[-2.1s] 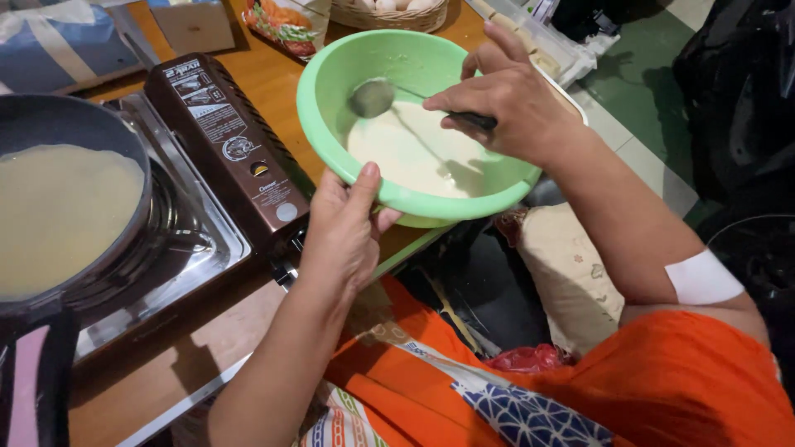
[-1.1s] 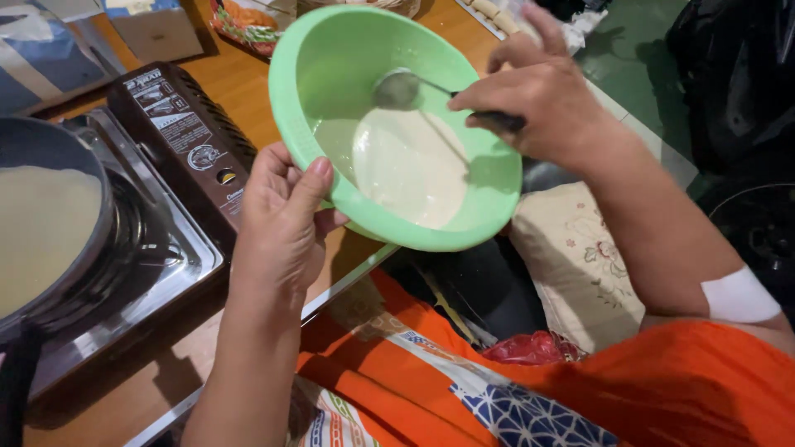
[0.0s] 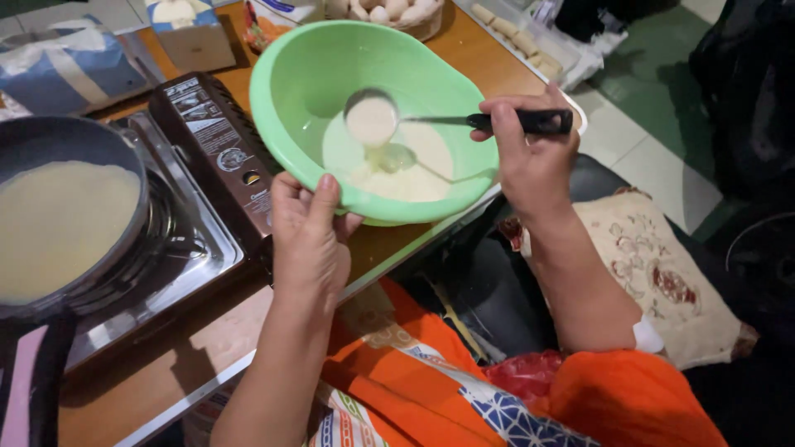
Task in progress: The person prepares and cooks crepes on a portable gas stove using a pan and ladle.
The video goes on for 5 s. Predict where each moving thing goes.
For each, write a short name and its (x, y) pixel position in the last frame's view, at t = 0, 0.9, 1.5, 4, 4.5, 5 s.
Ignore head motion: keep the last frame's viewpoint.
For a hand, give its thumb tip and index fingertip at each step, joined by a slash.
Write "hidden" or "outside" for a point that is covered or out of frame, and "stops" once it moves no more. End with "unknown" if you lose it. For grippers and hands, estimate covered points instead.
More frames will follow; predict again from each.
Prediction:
green plastic mixing bowl: (376, 122) (374, 121) (392, 131) stops
metal ladle with black handle: (450, 120) (390, 117) (449, 126) hidden (437, 125) (439, 150)
frying pan with pink and black handle: (52, 217) (52, 217) (52, 217) outside outside (36, 188)
left hand: (327, 174)/(314, 169) (334, 190)/(328, 177) (328, 225)/(325, 210) outside outside (79, 377)/(104, 356)
right hand: (494, 109)/(487, 109) (425, 88)/(424, 97) (475, 102)/(477, 110) unknown

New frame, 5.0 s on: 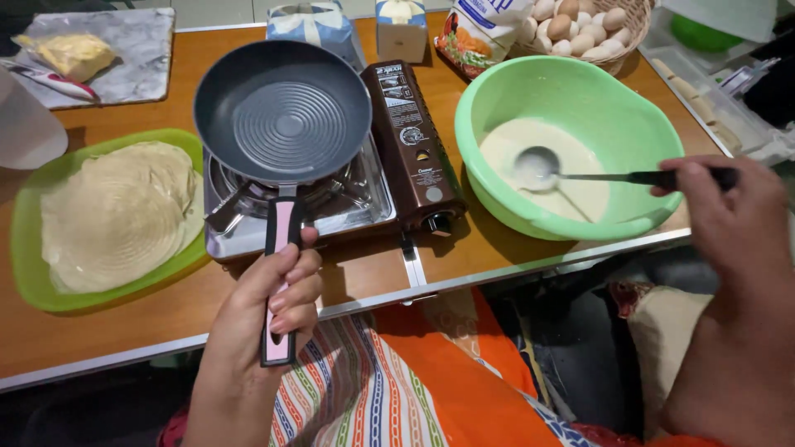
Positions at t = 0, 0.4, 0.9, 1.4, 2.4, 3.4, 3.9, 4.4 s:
metal ladle with black handle: (615, 176) (598, 159) (622, 143) (633, 150) (619, 160) (647, 212) (596, 138) (657, 138)
frying pan with pink and black handle: (284, 117) (263, 132) (275, 141) (272, 144) (291, 142) stops
left hand: (290, 249)/(307, 242) (267, 243)/(295, 238) (262, 242)/(325, 240) (249, 250)/(328, 252) (516, 199)/(525, 209) (532, 189)/(527, 172) (527, 194)/(524, 176) (523, 194)/(520, 175)
right hand: (688, 164)/(666, 166) (671, 138)/(648, 154) (671, 135)/(674, 139) (689, 126)/(680, 136) (702, 101)/(689, 115) (736, 177)/(718, 181) (688, 116)/(661, 125) (662, 200)/(684, 182)

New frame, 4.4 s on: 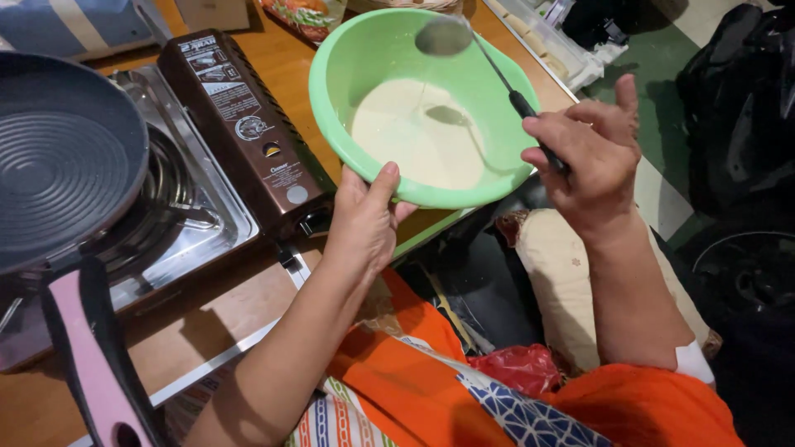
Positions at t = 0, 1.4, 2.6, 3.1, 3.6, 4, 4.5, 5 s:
green plastic mixing bowl: (425, 109) (516, 128) stops
metal ladle with black handle: (503, 82) (524, 96) hidden hidden (508, 28) (576, 71) (608, 103) (621, 90)
frying pan with pink and black handle: (47, 168) (47, 168) (89, 76) (367, 72) (407, 85) (410, 90) (449, 79) (463, 38)
left hand: (392, 163)/(385, 142) (361, 191)/(363, 178) (213, 267)/(234, 261) (421, 195)/(419, 211) (449, 198)/(444, 217) (448, 194)/(444, 214) (459, 205)/(462, 218) (466, 215)/(471, 213)
right hand: (519, 144)/(534, 124) (626, 12)/(599, 38) unknown

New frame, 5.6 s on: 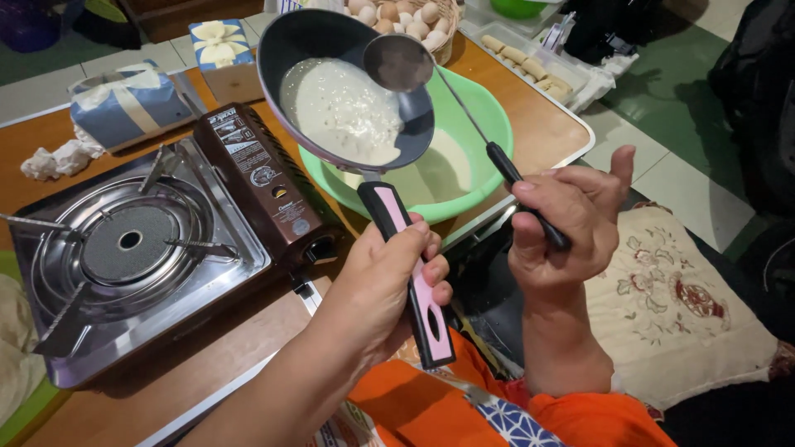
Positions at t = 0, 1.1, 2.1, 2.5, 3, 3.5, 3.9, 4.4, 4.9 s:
metal ladle with black handle: (473, 124) (473, 135) (483, 132) (479, 138) (486, 137) (472, 125) (462, 148) (458, 159) (434, 146)
frying pan with pink and black handle: (347, 94) (357, 140) (387, 96) (400, 135) (370, 138) (128, 174) (76, 222) (56, 232) (73, 237)
left hand: (427, 223)/(426, 229) (391, 218)/(412, 222) (399, 249)/(419, 240) (407, 247)/(425, 251) (354, 247)/(386, 254) (130, 333)/(171, 315) (72, 366)/(115, 343) (14, 383)/(105, 346) (191, 369)/(234, 349)
right hand: (515, 217)/(524, 190) (508, 232)/(518, 206) (528, 246)/(536, 217) (523, 246)/(532, 221) (563, 219)/(557, 197) (553, 145)/(544, 142) (519, 133)/(521, 139) (503, 138)/(505, 138) (457, 136)/(466, 136)

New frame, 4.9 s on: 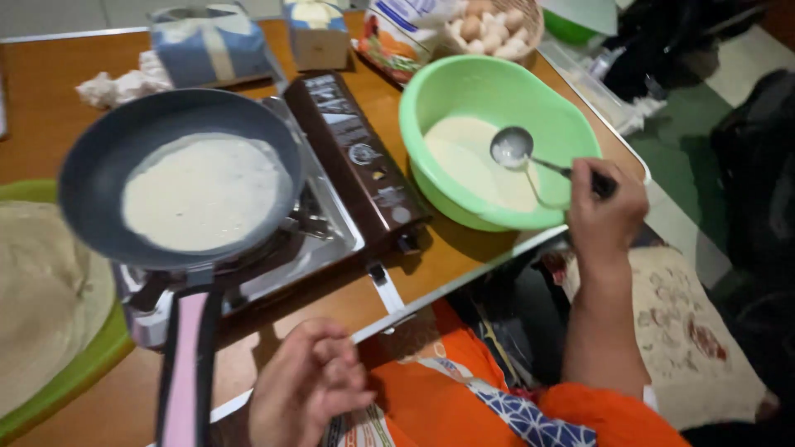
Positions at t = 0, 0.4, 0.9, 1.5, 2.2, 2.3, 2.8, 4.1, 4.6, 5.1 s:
green plastic mixing bowl: (499, 143) (499, 143) (508, 151) (506, 147) (509, 151) (509, 149) (497, 157) (512, 163) (509, 163) (538, 175)
metal ladle with black handle: (554, 166) (509, 155) (565, 129) (529, 131) (543, 134) (561, 129) (485, 118) (516, 109) (503, 166) (571, 173)
left hand: (305, 342)/(339, 328) (486, 189)/(457, 144) (447, 163)/(410, 115) (458, 167)/(408, 121) (457, 169)/(407, 123) (458, 169)/(407, 124) (453, 169)/(406, 126) (455, 173)/(410, 129) (454, 173)/(410, 130) (515, 208)/(481, 148)
right hand: (585, 163)/(590, 165) (533, 174)/(533, 157) (587, 121)/(596, 114) (572, 94)/(571, 104) (588, 97)/(586, 108) (598, 87)/(598, 99) (491, 89)/(498, 84) (521, 80)/(534, 76) (513, 180)/(515, 171) (612, 161)/(605, 168)

